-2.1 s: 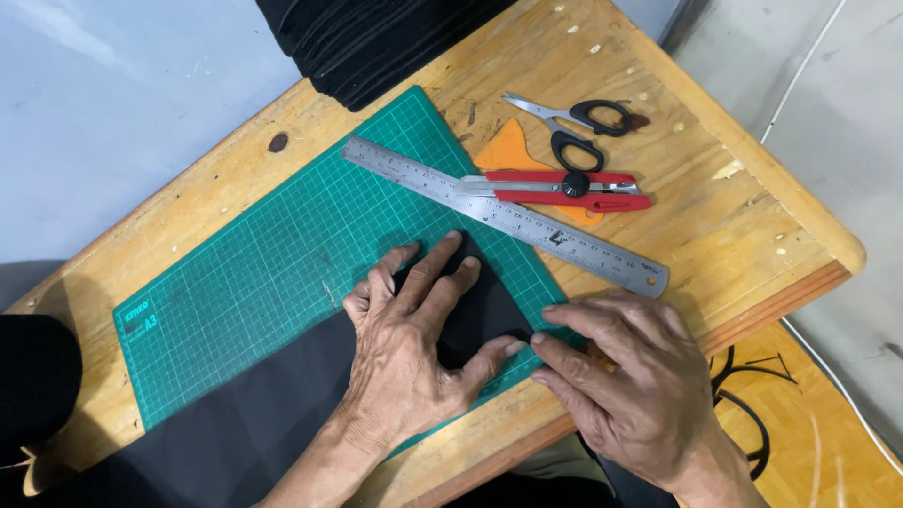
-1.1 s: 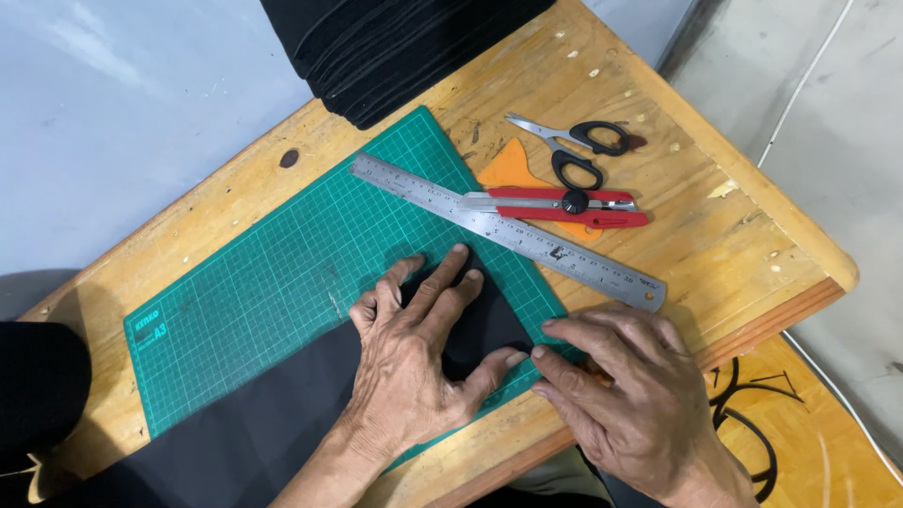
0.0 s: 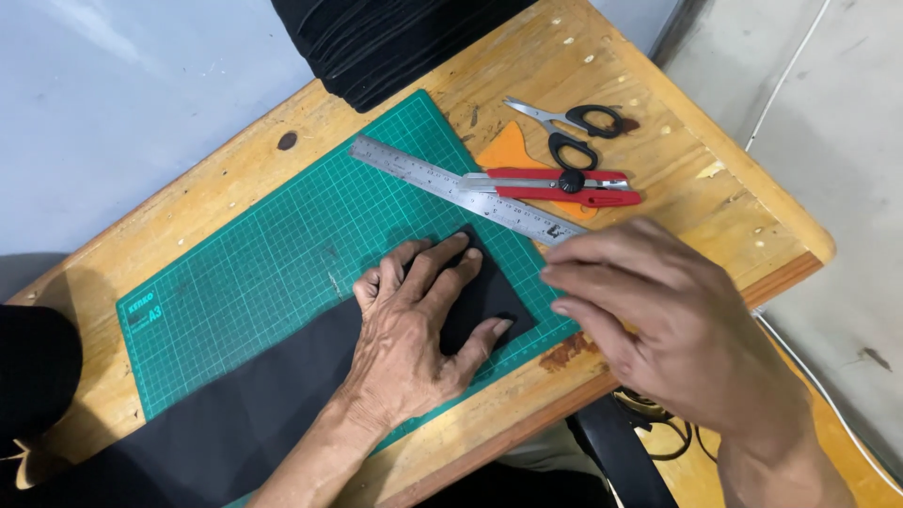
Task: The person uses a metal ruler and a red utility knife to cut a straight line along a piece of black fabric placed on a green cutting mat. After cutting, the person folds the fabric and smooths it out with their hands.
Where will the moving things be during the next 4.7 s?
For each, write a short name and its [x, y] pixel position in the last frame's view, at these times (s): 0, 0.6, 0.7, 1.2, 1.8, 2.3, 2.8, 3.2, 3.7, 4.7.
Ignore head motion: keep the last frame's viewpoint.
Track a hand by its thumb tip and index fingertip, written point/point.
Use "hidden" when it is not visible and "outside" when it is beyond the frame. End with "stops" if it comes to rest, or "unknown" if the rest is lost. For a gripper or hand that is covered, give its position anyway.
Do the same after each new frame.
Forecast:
black fabric strip: [293, 384] [294, 391] [294, 392] [277, 403] [276, 395] [278, 399] [277, 402] [265, 412] [269, 410] [278, 403]
left hand: [504, 328]/[479, 255] [512, 340]/[478, 255] [511, 343]/[472, 253] [485, 347]/[460, 273] [444, 373]/[435, 291] [322, 442]/[318, 364] [299, 453]/[295, 378] [292, 456]/[292, 383] [282, 477]/[290, 396] [266, 489]/[289, 430]
right hand: [549, 312]/[541, 280] [530, 312]/[482, 282] [527, 311]/[481, 285] [506, 314]/[500, 311] [517, 317]/[482, 277] [512, 316]/[476, 272] [492, 326]/[468, 282] [503, 329]/[481, 300] [507, 323]/[470, 272] [512, 321]/[476, 282]

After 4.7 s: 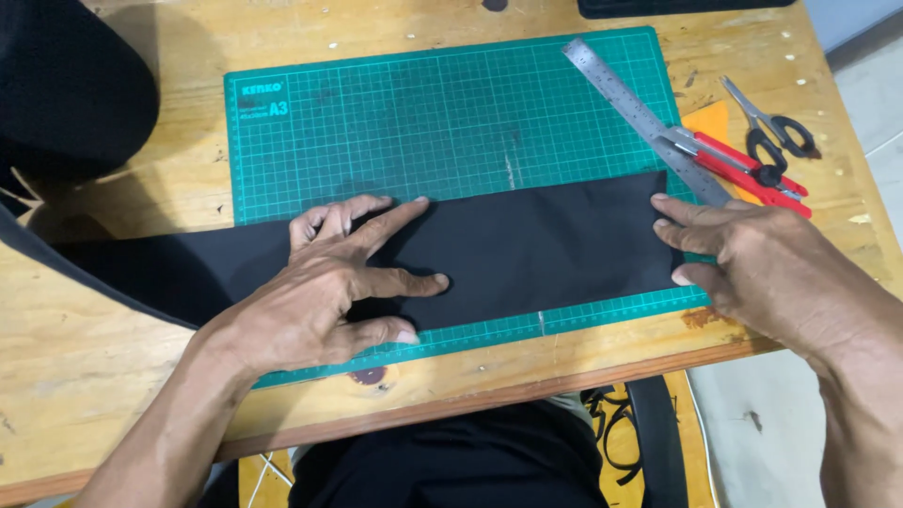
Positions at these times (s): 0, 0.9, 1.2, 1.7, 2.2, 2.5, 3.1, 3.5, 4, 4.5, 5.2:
left hand: [413, 340]/[442, 292] [406, 326]/[434, 296] [407, 332]/[435, 295] [407, 339]/[433, 298] [406, 343]/[433, 301] [407, 346]/[435, 301] [530, 289]/[511, 274] [619, 294]/[655, 296] [612, 284]/[663, 294] [601, 302]/[631, 278] [501, 309]/[510, 268]

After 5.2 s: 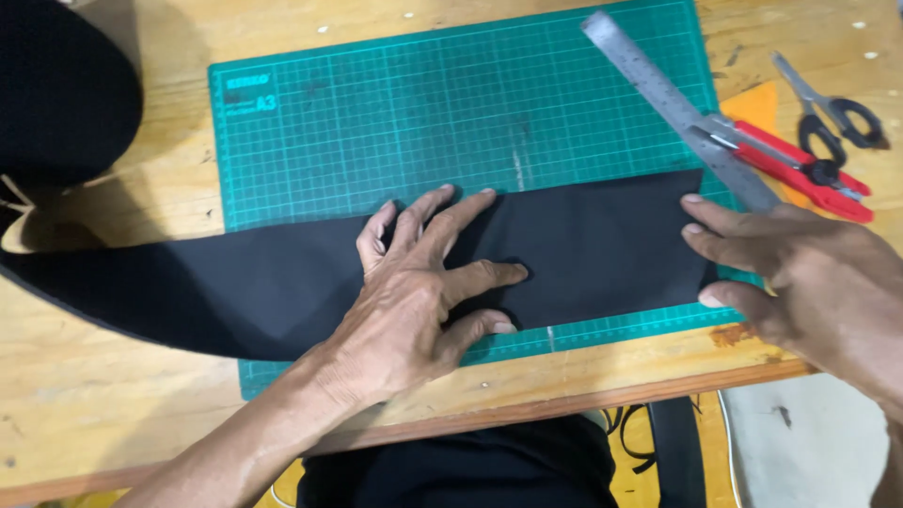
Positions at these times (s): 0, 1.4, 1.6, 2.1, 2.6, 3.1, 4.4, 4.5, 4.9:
left hand: [510, 324]/[522, 277] [420, 338]/[445, 289] [423, 335]/[444, 286] [415, 339]/[444, 286] stops
right hand: [702, 288]/[688, 226] [720, 288]/[693, 223] [722, 289]/[692, 221] [701, 293]/[687, 236] [706, 298]/[690, 234] [704, 284]/[684, 235] stops

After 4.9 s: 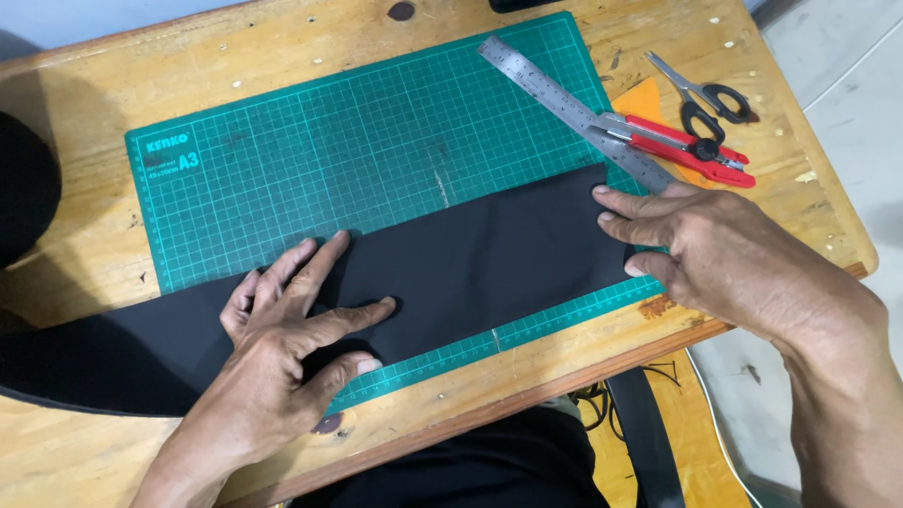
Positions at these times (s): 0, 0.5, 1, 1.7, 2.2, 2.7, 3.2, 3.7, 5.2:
left hand: [365, 361]/[390, 310] [365, 361]/[389, 310] [367, 360]/[389, 311] [565, 386]/[591, 331] [535, 316]/[526, 284] [632, 408]/[618, 310] [671, 424]/[606, 303] [627, 426]/[568, 310] [491, 444]/[443, 350]

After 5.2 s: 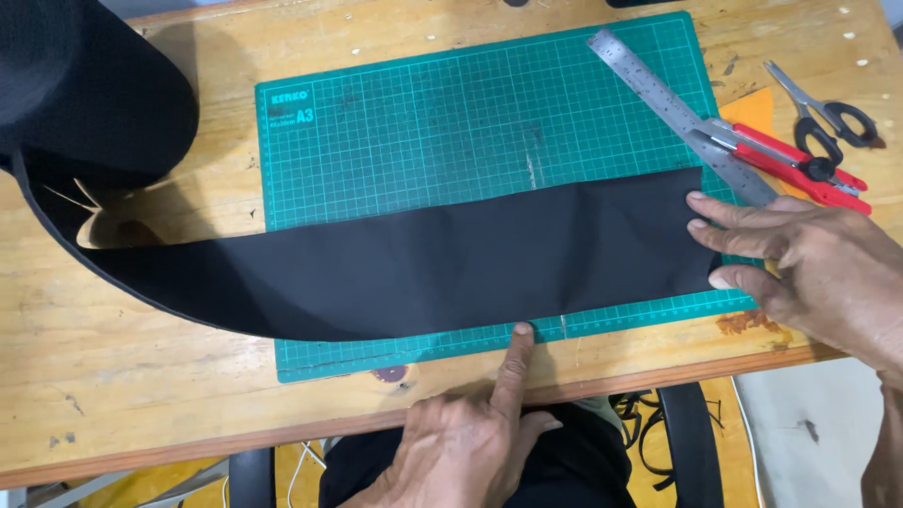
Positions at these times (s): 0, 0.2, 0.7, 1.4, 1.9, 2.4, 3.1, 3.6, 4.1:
left hand: [549, 423]/[516, 323] [512, 419]/[475, 331] [497, 302]/[476, 285] [443, 319]/[462, 278] [445, 320]/[458, 277] [444, 318]/[462, 277] [437, 317]/[457, 311] [434, 336]/[463, 311] [461, 329]/[511, 284]
right hand: [714, 273]/[689, 230] [714, 271]/[694, 228] [715, 273]/[695, 218] [724, 272]/[694, 219] [718, 286]/[705, 256] [720, 277]/[696, 234] [719, 272]/[690, 220] [715, 271]/[690, 226] [719, 272]/[691, 231]

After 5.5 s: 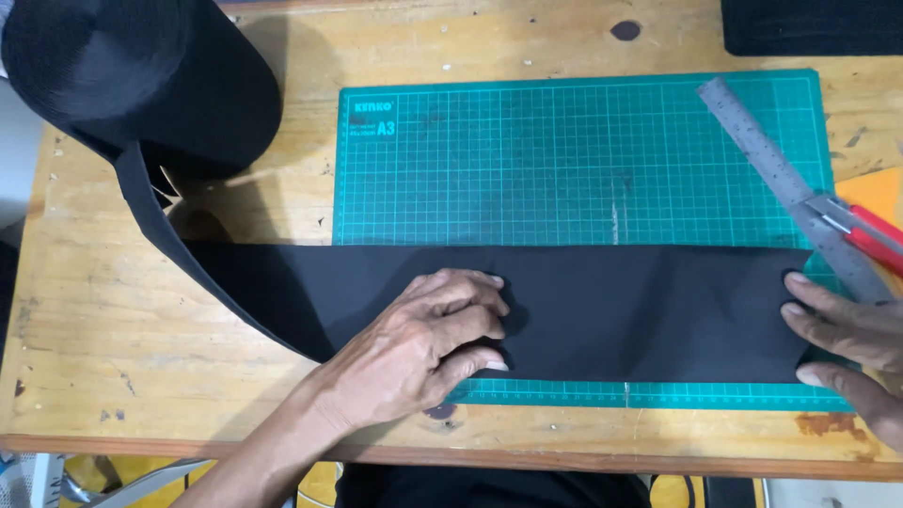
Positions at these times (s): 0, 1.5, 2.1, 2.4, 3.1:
metal ruler: [799, 198] [799, 198] [805, 208] [804, 203] [522, 296]
red utility knife: [868, 234] [868, 234] outside outside outside
left hand: [501, 362]/[504, 344] [499, 344]/[510, 289] [499, 346]/[505, 294] [496, 350]/[501, 297] [486, 342]/[494, 293]
right hand: [804, 368]/[785, 299] [846, 359]/[812, 318] [857, 302]/[875, 269] [865, 306]/[878, 283] [512, 336]/[526, 305]

